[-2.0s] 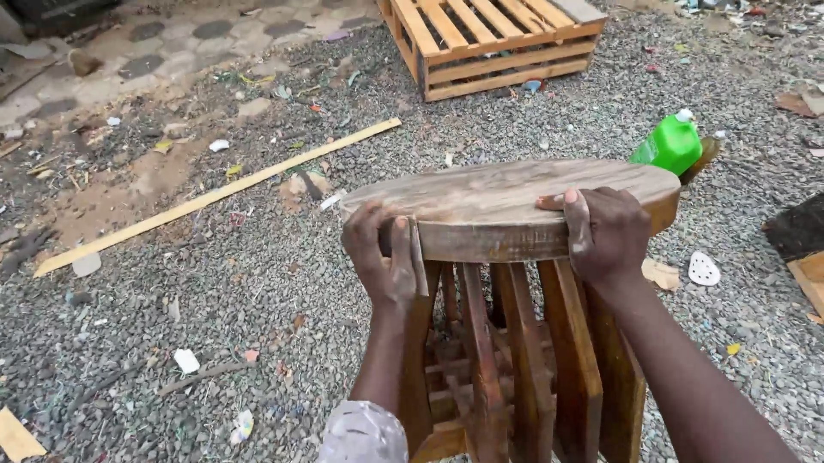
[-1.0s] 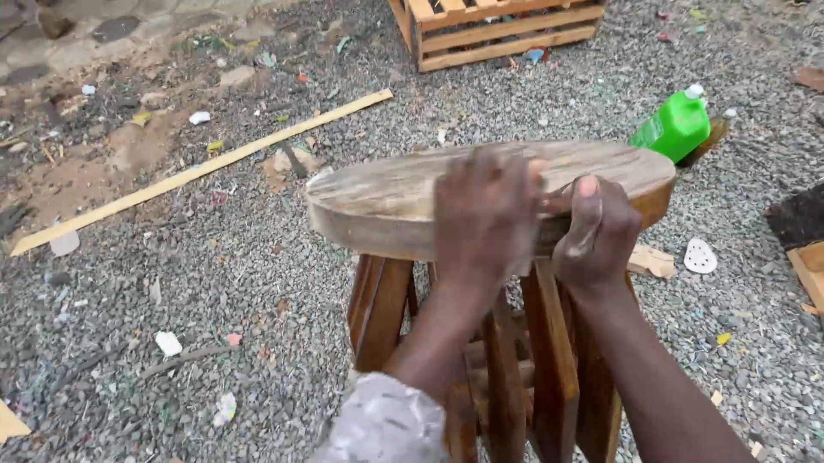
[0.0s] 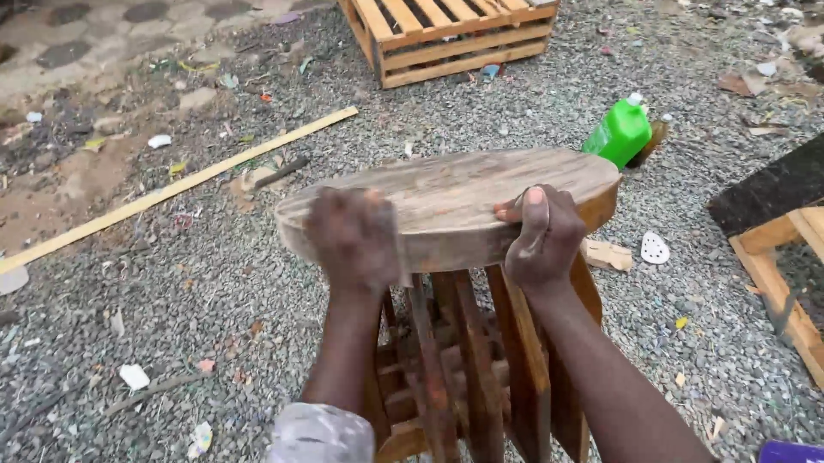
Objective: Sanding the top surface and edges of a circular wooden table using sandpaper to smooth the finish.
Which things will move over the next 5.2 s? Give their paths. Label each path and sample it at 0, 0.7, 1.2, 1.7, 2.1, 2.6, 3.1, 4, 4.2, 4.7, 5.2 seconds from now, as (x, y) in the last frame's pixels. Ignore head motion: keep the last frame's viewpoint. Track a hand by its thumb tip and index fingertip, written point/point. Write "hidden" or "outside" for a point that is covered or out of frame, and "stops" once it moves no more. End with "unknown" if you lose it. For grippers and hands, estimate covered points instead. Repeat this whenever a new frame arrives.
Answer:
round wooden table with slatted legs: (457, 283) (459, 275) (459, 315) (454, 362) (423, 401) (421, 405) (436, 412) (451, 422) (465, 431) (467, 387) (509, 317)
folded piece of sandpaper: (399, 251) (287, 222) (368, 276) (307, 266) (272, 350) (295, 378) (318, 354) (333, 368) (378, 337) (399, 309) (418, 261)
left hand: (371, 198)/(367, 223) (274, 194)/(285, 206) (351, 229)/(353, 232) (318, 271)/(299, 255) (269, 373)/(267, 329) (298, 405)/(295, 358) (324, 378)/(310, 340) (373, 389)/(355, 344) (422, 376)/(400, 326) (432, 355)/(411, 305) (434, 288)/(399, 225)
right hand: (538, 198)/(504, 228) (541, 211)/(505, 237) (489, 232)/(506, 259) (362, 336)/(316, 266) (371, 398)/(309, 300) (377, 386)/(313, 301) (385, 396)/(317, 304) (413, 398)/(346, 308) (437, 414)/(389, 291) (464, 401)/(418, 272) (518, 303)/(482, 196)

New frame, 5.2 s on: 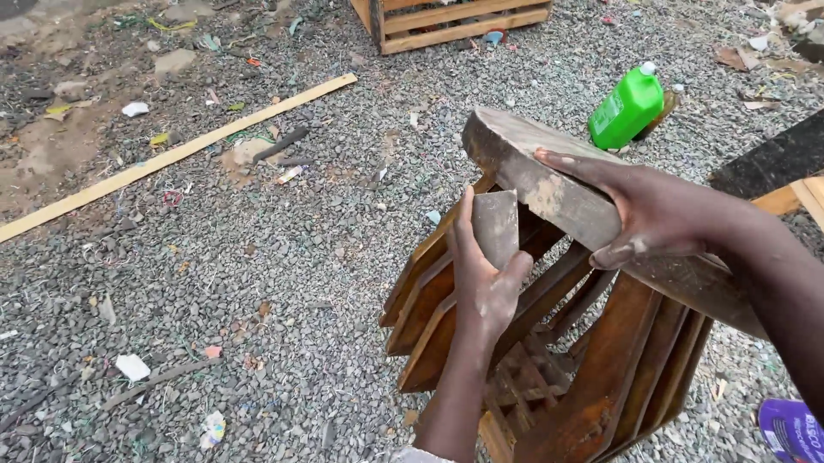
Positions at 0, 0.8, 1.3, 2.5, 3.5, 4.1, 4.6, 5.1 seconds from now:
round wooden table with slatted legs: (586, 283) (630, 264) (626, 250) (632, 257) (632, 252) (628, 257) (643, 256) (634, 252)
folded piece of sandpaper: (496, 225) (541, 194) (533, 169) (544, 173) (554, 162) (537, 159) (562, 195) (564, 179)
left hand: (519, 254)/(470, 187) (538, 159)/(542, 166) (532, 147)/(535, 154) (539, 142)/(539, 148) (558, 143)/(559, 151) (542, 128)/(543, 137) (560, 154)/(552, 163) (551, 143)/(554, 150)
right hand: (595, 268)/(555, 155) (586, 225)/(558, 131) (574, 223)/(553, 131) (572, 224)/(559, 141) (573, 213)/(553, 125) (570, 212)/(555, 129) (570, 207)/(548, 112) (567, 212)/(546, 117)

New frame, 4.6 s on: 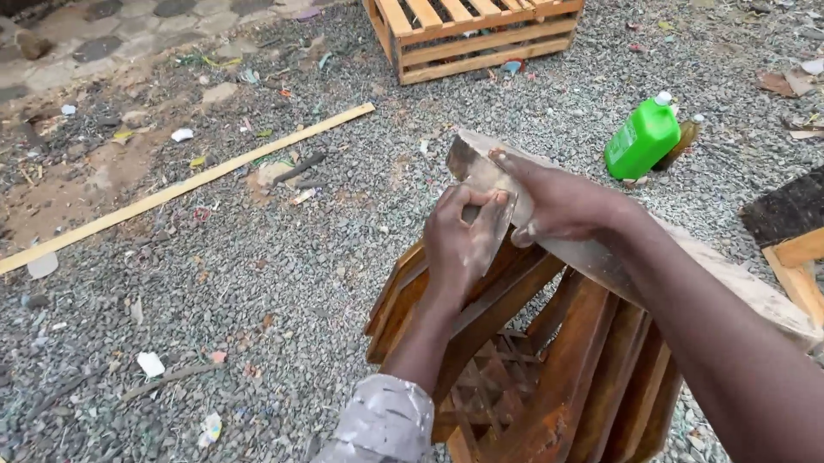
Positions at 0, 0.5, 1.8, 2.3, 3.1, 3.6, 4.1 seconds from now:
round wooden table with slatted legs: (577, 298) (570, 293) (571, 297) (568, 288) (573, 281) (564, 287) (564, 295)
folded piece of sandpaper: (500, 231) (500, 217) (510, 226) (480, 204) (489, 203) (514, 206) (489, 190)
left hand: (497, 192)/(491, 201) (488, 182)/(491, 188) (499, 193)/(497, 202) (475, 181)/(477, 188) (488, 180)/(485, 188) (501, 173)/(499, 186) (487, 163)/(486, 171)
right hand: (506, 244)/(493, 150) (504, 248)/(493, 155) (500, 158)/(496, 169) (511, 159)/(519, 159) (523, 156)/(525, 154) (523, 136)/(502, 145) (529, 145)/(510, 152)

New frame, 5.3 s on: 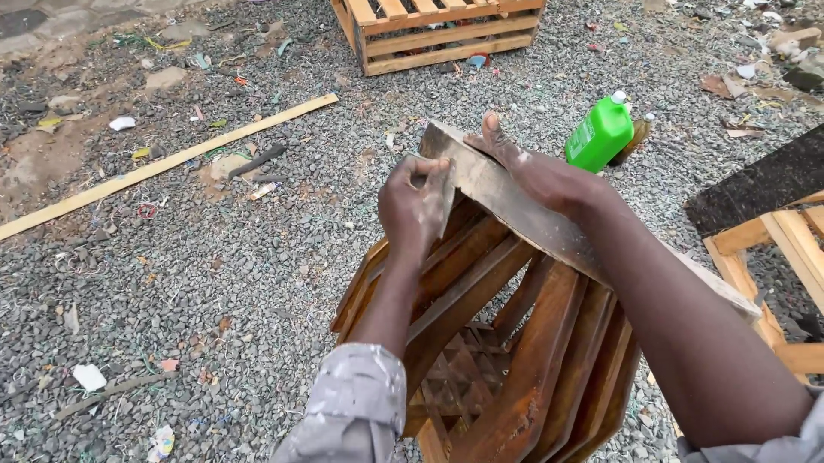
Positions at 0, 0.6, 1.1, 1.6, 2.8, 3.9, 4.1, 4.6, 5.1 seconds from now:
round wooden table with slatted legs: (530, 280) (536, 289) (533, 304) (538, 292) (523, 294) (523, 303) (521, 305) (517, 305) (514, 291)
folded piece of sandpaper: (447, 199) (448, 209) (469, 230) (436, 216) (449, 228) (458, 244) (441, 233) (449, 247) (436, 212)
left hand: (451, 172)/(449, 178) (445, 185)/(447, 193) (450, 191)/(452, 203) (434, 188)/(433, 202) (439, 198)/(436, 209) (442, 216)/(440, 225) (432, 205)/(433, 216) (442, 210)/(439, 226) (437, 195)/(434, 206)
right hand: (496, 136)/(485, 145) (482, 153)/(484, 156) (470, 155)/(472, 146) (464, 149)/(463, 148) (462, 177)/(462, 156) (460, 186)/(462, 162) (454, 184)/(458, 158) (453, 177)/(455, 157) (455, 148)/(447, 156)

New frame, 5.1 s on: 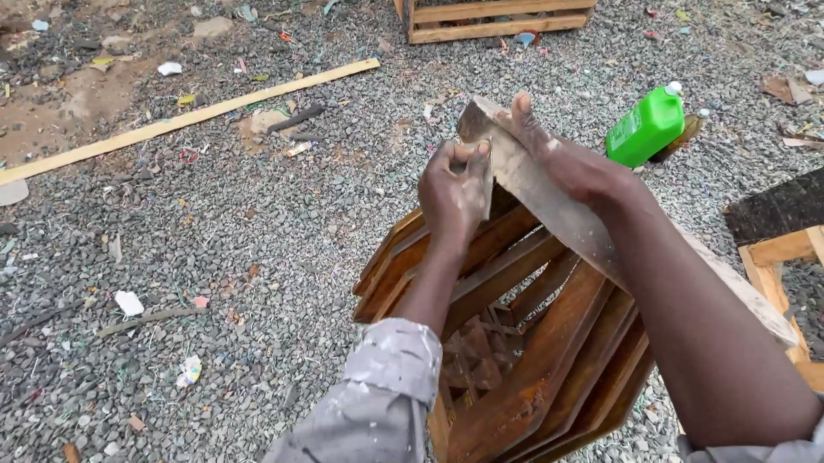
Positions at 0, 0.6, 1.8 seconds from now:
round wooden table with slatted legs: (556, 268) (563, 269) (559, 296)
folded piece of sandpaper: (488, 183) (524, 221) (477, 155)
left hand: (491, 165)/(487, 176) (534, 181)/(526, 189) (488, 155)/(481, 167)
right hand: (520, 117)/(504, 128) (536, 112)/(519, 127) (517, 111)/(492, 122)

